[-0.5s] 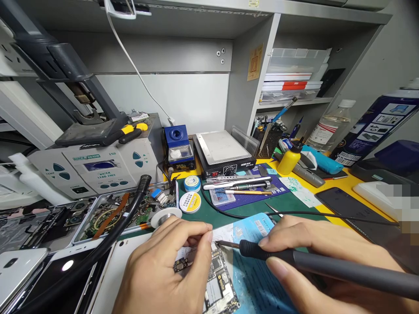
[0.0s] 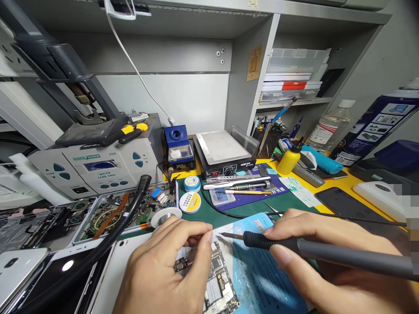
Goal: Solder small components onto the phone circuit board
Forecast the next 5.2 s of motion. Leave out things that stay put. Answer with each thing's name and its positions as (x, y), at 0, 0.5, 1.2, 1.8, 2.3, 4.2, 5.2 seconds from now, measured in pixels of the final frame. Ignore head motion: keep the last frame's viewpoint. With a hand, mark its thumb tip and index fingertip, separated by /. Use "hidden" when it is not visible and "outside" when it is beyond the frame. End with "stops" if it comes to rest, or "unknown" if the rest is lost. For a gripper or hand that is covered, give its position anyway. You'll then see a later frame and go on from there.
grey soldering iron with black grip: (309, 249) (310, 248) (312, 232) (314, 234) (318, 228) (168, 115) (173, 135)
black-handled scissors: (274, 210) (274, 210) (274, 210) (274, 210) (274, 210) hidden (352, 282)
left hand: (203, 240)/(210, 241) (206, 238)/(213, 239) (206, 236)/(212, 236) (207, 235)/(211, 236) (201, 237)/(209, 234) (107, 189)/(109, 178) (213, 250)/(221, 233)
right hand: (278, 243)/(270, 241) (275, 239)/(268, 238) (274, 223)/(272, 228) (274, 226)/(270, 229) (273, 221)/(272, 228) (149, 121)/(158, 118) outside/(369, 301)

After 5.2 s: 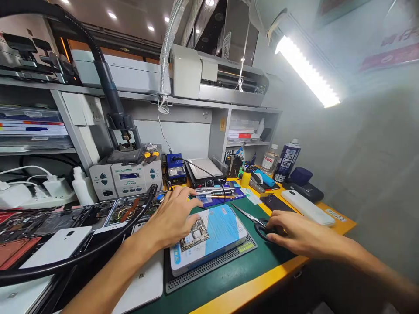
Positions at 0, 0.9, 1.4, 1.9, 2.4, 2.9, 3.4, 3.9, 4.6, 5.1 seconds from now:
black-handled scissors: (257, 222) (258, 225) (245, 225) (233, 225) (234, 226) (234, 227) (233, 227) (234, 227) (233, 227) (256, 220)
left hand: (198, 214)/(202, 207) (198, 208)/(197, 202) (200, 207)/(197, 201) (200, 207)/(199, 201) (201, 206)/(199, 201) (201, 207)/(199, 201) (201, 207)/(200, 201) (201, 208)/(199, 201) (202, 207)/(199, 201) (201, 204)/(198, 199)

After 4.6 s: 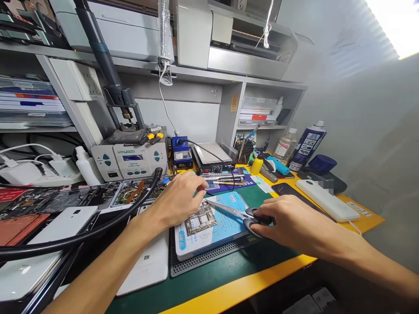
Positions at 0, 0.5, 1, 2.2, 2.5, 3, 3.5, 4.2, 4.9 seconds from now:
black-handled scissors: (244, 216) (269, 210) hidden hidden hidden hidden hidden hidden hidden
left hand: (209, 193)/(207, 187) (208, 190)/(205, 185) (184, 208)/(185, 197) (191, 231)/(190, 193) (204, 231)/(194, 191) (186, 229)/(194, 191) (179, 234)/(193, 195) (173, 200)/(178, 189) (195, 186)/(193, 177)
right hand: (253, 223)/(267, 230) (272, 216)/(282, 223) unknown

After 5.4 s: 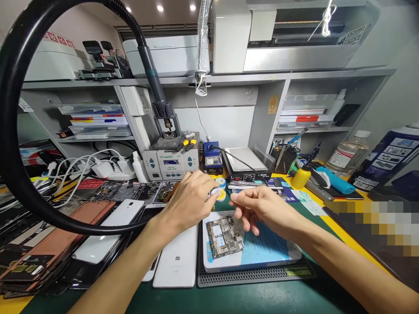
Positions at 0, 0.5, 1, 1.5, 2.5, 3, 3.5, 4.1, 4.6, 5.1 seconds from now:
grey soldering iron with black grip: (215, 147) (215, 147) (215, 147) (215, 147) (216, 149) (237, 142) (278, 165) (277, 190) stops
left hand: (221, 195)/(218, 187) (227, 195)/(223, 201) (225, 192)/(224, 198) (227, 188)/(224, 200) (212, 186)/(213, 186) (214, 190)/(214, 191) (221, 194)/(218, 205) (225, 200)/(225, 207) (226, 205)/(226, 213) (226, 202)/(224, 210)
right hand: (230, 196)/(235, 210) (223, 193)/(231, 207) (219, 199)/(228, 215) (223, 197)/(232, 216) (209, 153)/(211, 148) (223, 142)/(225, 140) (280, 160)/(283, 169) (260, 186)/(265, 198) (259, 194)/(264, 199) (259, 192)/(265, 199)

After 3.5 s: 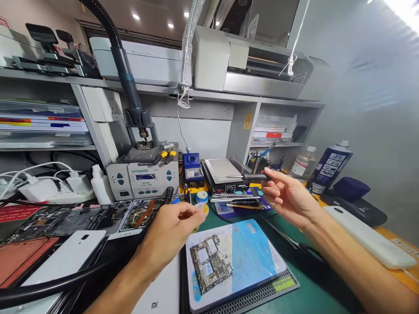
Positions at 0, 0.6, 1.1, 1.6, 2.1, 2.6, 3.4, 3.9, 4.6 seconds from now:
grey soldering iron with black grip: (257, 177) (255, 199) (257, 200) stops
left hand: (207, 212)/(204, 225) (211, 218)/(209, 225) (212, 223)/(211, 233) (211, 220)/(210, 229) (212, 222)/(213, 227) (214, 224)/(210, 225) (210, 219)/(207, 228) (211, 218)/(210, 226) (212, 219)/(211, 230)
right hand: (259, 173)/(262, 181) (243, 199)/(248, 211) (243, 207)/(248, 212) (244, 206)/(249, 212) (244, 204)/(248, 212) (244, 203)/(248, 212) (244, 204)/(249, 211) (245, 209)/(247, 211) (243, 215)/(246, 214)

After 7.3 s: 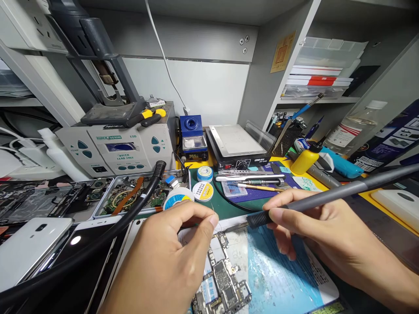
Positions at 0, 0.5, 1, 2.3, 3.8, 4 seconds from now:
grey soldering iron with black grip: (308, 204) (307, 204) (313, 202) (343, 232) (344, 256) (340, 259)
right hand: (270, 215)/(268, 216) (270, 212)/(269, 216) (266, 206)/(267, 217) (274, 229)/(268, 233) (285, 249)/(283, 254) (282, 249)/(280, 256)

